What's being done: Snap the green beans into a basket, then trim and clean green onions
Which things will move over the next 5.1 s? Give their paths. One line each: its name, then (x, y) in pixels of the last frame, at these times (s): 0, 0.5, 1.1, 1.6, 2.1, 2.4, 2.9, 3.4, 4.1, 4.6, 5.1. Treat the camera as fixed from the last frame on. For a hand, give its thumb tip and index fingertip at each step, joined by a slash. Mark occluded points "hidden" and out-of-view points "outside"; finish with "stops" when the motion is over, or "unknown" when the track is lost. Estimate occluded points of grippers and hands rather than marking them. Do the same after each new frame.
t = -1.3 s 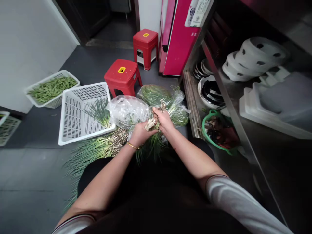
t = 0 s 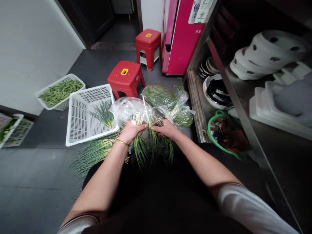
bunch of peeled green onions with white ends: (138, 138) (141, 138) (127, 136) (137, 135) (150, 139) (143, 141) (142, 136) (143, 136) (143, 138) (142, 138) (140, 138)
bunch of unpeeled green onions with brown roots: (160, 135) (159, 135) (191, 136) (171, 138) (162, 128) (158, 129) (162, 134) (163, 133) (165, 132) (162, 132) (165, 132)
left hand: (150, 125)/(144, 127) (152, 126)/(146, 130) (132, 122)/(131, 122) (148, 124)/(146, 119) (158, 133)/(155, 130) (154, 132)/(150, 131) (152, 122)/(148, 125) (153, 125)/(150, 123) (155, 129)/(153, 129) (152, 128)/(151, 128) (152, 126)/(151, 124)
right hand: (150, 129)/(155, 130) (151, 130)/(155, 131) (180, 132)/(182, 135) (164, 135)/(169, 137) (152, 106)/(154, 112) (151, 109)/(153, 116) (151, 128)/(157, 129) (153, 127)/(154, 126) (156, 122)/(160, 124) (154, 124)/(158, 125) (156, 124)/(159, 127)

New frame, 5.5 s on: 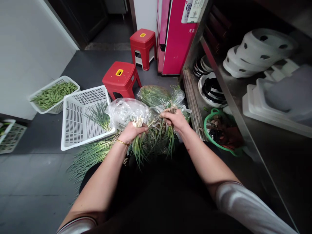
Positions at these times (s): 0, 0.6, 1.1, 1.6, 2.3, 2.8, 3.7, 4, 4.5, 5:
bunch of peeled green onions with white ends: (137, 139) (135, 141) (128, 141) (142, 142) (140, 138) (135, 138) (138, 143) (141, 142) (145, 140) (138, 139)
bunch of unpeeled green onions with brown roots: (170, 128) (171, 126) (161, 127) (158, 130) (160, 130) (157, 133) (169, 125) (157, 132) (161, 126) (170, 123)
left hand: (149, 129)/(147, 128) (148, 132)/(146, 131) (140, 128)/(139, 129) (154, 135)/(149, 133) (149, 125)/(145, 126) (144, 125)/(143, 124) (149, 136)/(146, 136) (152, 133)/(150, 131) (157, 132)/(153, 129) (148, 129)/(141, 128)
right hand: (162, 114)/(163, 116) (159, 118)/(160, 116) (155, 103)/(157, 109) (153, 109)/(154, 116) (150, 119)/(157, 122) (147, 124)/(149, 124) (160, 108)/(161, 111) (146, 121)/(153, 125) (156, 107)/(157, 113) (170, 100)/(168, 107)

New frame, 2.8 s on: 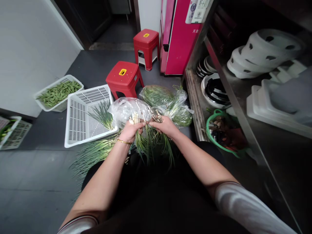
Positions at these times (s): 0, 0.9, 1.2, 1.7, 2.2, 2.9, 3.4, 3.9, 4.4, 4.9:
bunch of peeled green onions with white ends: (138, 136) (140, 141) (143, 140) (148, 139) (141, 137) (144, 137) (141, 135) (143, 137) (143, 135) (140, 138)
bunch of unpeeled green onions with brown roots: (160, 132) (171, 124) (160, 131) (164, 125) (173, 122) (160, 130) (179, 121) (160, 132) (159, 132) (184, 121)
left hand: (147, 124)/(146, 123) (152, 135)/(149, 134) (155, 132)/(152, 130) (160, 131)/(156, 128) (151, 127)/(144, 126) (154, 128)/(149, 124) (148, 124)/(141, 126) (152, 125)/(146, 127) (151, 126)/(145, 127) (148, 129)/(144, 128)
right hand: (150, 122)/(152, 123) (164, 107)/(164, 110) (149, 120)/(156, 124) (159, 106)/(159, 112) (173, 100)/(171, 107) (152, 118)/(153, 121) (176, 104)/(178, 98) (150, 124)/(153, 125) (152, 124)/(155, 124) (180, 102)/(184, 104)

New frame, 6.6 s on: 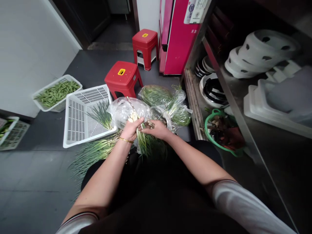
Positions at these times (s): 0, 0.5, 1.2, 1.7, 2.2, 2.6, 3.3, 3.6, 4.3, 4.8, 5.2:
bunch of peeled green onions with white ends: (139, 134) (139, 135) (140, 128) (144, 132) (133, 133) (132, 133) (137, 138) (141, 136) (132, 137) (138, 137) (137, 140)
bunch of unpeeled green onions with brown roots: (154, 137) (156, 134) (153, 140) (158, 132) (168, 128) (157, 135) (165, 128) (159, 132) (194, 118) (157, 130) (172, 124)
left hand: (144, 118)/(139, 122) (145, 119)/(141, 120) (134, 112)/(136, 118) (145, 117)/(145, 120) (137, 114)/(133, 119) (140, 117)/(136, 118) (150, 128)/(149, 124) (150, 124)/(149, 121) (142, 125)/(141, 124) (150, 128)/(148, 127) (148, 129)/(146, 127)
right hand: (144, 128)/(145, 125) (147, 124)/(151, 126) (142, 129)/(145, 127) (147, 121)/(149, 121) (156, 117)/(156, 120) (146, 126)/(148, 129) (157, 117)/(162, 118) (151, 123)/(156, 124) (194, 102)/(195, 105) (149, 123)/(155, 125) (161, 109)/(162, 113)

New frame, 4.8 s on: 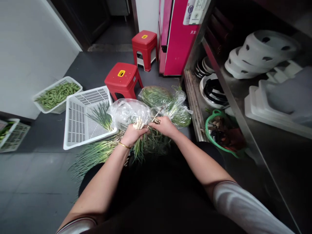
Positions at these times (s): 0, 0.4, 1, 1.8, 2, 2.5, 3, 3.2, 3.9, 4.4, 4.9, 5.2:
bunch of peeled green onions with white ends: (138, 140) (137, 142) (137, 140) (136, 142) (138, 141) (138, 140) (151, 134) (150, 133) (135, 138) (134, 140) (137, 137) (143, 139)
bunch of unpeeled green onions with brown roots: (157, 132) (173, 127) (173, 127) (161, 131) (165, 129) (166, 128) (163, 127) (164, 127) (153, 137) (153, 136) (163, 134) (167, 132)
left hand: (150, 130)/(148, 129) (148, 131)/(146, 129) (148, 131)/(147, 127) (150, 132)/(148, 130) (150, 131)/(146, 132) (148, 128)/(148, 131) (158, 127)/(157, 126) (157, 126)/(154, 125) (139, 120)/(140, 119) (148, 129)/(144, 129) (150, 126)/(146, 124) (155, 129)/(152, 126)
right hand: (149, 125)/(155, 127) (161, 111)/(162, 115) (165, 114)/(167, 114) (151, 124)/(152, 124) (156, 117)/(158, 119) (163, 104)/(162, 111) (161, 104)/(161, 111) (164, 104)/(162, 110) (143, 132)/(149, 132) (145, 126)/(152, 130) (153, 129)/(159, 131) (159, 123)/(161, 125)

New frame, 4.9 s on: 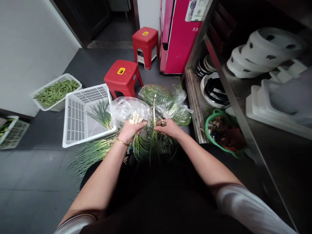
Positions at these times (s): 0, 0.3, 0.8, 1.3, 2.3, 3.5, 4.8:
bunch of unpeeled green onions with brown roots: (162, 133) (167, 131) (199, 113) (165, 126) (170, 121) (165, 122) (157, 131)
left hand: (149, 125)/(145, 123) (154, 128)/(151, 125) (145, 132)/(143, 127) (149, 132)/(148, 128) (144, 126)/(140, 126) (152, 127)/(149, 126) (150, 126)/(146, 125)
right hand: (153, 128)/(158, 130) (158, 122)/(161, 124) (207, 93)/(205, 99) (154, 118)/(156, 120) (164, 104)/(162, 109) (169, 102)/(164, 109) (148, 122)/(153, 125)

